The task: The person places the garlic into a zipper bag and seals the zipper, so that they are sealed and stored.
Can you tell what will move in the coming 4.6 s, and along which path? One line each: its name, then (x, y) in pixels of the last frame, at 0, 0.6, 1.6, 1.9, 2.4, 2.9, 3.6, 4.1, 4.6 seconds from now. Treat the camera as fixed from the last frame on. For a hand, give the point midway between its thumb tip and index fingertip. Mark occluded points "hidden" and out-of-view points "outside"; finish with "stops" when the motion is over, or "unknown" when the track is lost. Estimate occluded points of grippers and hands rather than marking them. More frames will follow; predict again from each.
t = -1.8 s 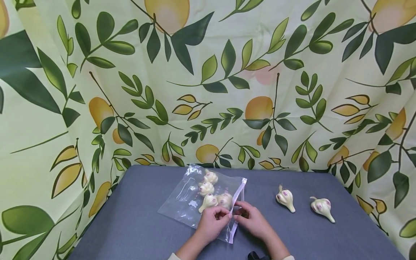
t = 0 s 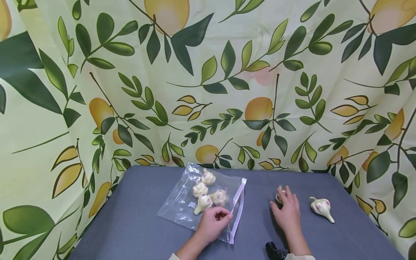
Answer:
purple-streaked garlic bulb: (280, 196) (277, 202) (270, 207) (270, 207) (269, 205) stops
right hand: (279, 198) (277, 203) (270, 203) (270, 203) (270, 202) (268, 201) (268, 200) (270, 200) (272, 201)

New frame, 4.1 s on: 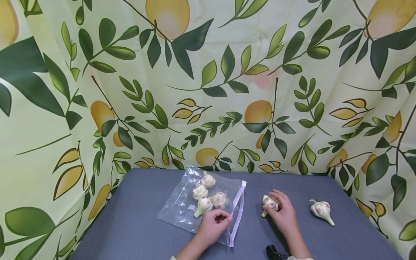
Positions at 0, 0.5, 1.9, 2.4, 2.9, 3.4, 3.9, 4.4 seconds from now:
purple-streaked garlic bulb: (270, 204) (270, 204) (266, 208) (263, 208) (260, 207) (256, 209) (241, 213) (237, 216)
right hand: (270, 202) (272, 203) (263, 206) (262, 208) (263, 207) (258, 209) (244, 216) (242, 216)

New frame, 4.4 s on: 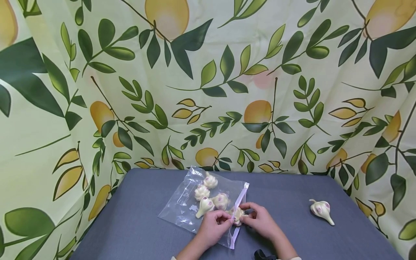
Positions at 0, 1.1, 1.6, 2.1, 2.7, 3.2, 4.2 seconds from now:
purple-streaked garlic bulb: (237, 216) (229, 209) (223, 203) stops
purple-streaked garlic bulb: (320, 209) (320, 209) (320, 209) (320, 209) (317, 208) (314, 208) (296, 205)
right hand: (242, 216) (238, 218) (235, 218) (266, 201) (317, 202) (313, 206) (299, 205)

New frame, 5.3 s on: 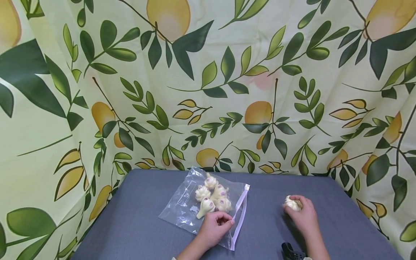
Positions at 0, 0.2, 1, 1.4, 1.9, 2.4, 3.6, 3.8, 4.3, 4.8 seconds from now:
purple-streaked garlic bulb: (292, 204) (289, 204) (287, 205) (282, 207) (274, 208) (252, 211) (233, 216) (229, 213) (219, 208) (216, 211)
right hand: (291, 205) (290, 203) (288, 204) (284, 206) (275, 206) (255, 209) (240, 223) (238, 222) (233, 222) (233, 230)

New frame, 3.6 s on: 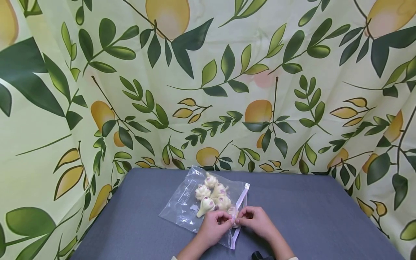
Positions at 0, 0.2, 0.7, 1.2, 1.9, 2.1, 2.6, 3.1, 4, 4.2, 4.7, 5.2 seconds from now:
purple-streaked garlic bulb: (233, 215) (230, 213) (219, 208) (215, 207) stops
left hand: (236, 224) (235, 224) (236, 224) (237, 225) (238, 228) (239, 230) (239, 235) (239, 238) (239, 241) (239, 239) (237, 230) (231, 225)
right hand: (240, 222) (238, 221) (233, 221) (234, 229) (253, 198) (250, 198) (245, 205) (244, 209) stops

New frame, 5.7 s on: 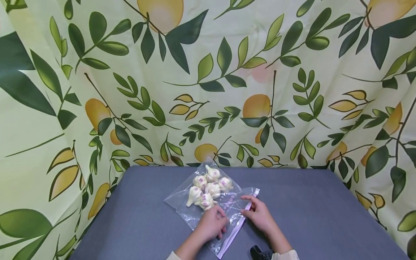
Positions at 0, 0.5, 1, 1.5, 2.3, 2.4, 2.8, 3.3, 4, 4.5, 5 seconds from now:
left hand: (230, 223) (236, 239) (238, 228) (241, 241) (245, 242) (245, 242) (245, 241) (238, 224) (243, 191) (251, 176) (247, 182)
right hand: (243, 207) (243, 207) (243, 203) (251, 201) (242, 204) (244, 202) (254, 196) (241, 212) (244, 210) (244, 214) (246, 214)

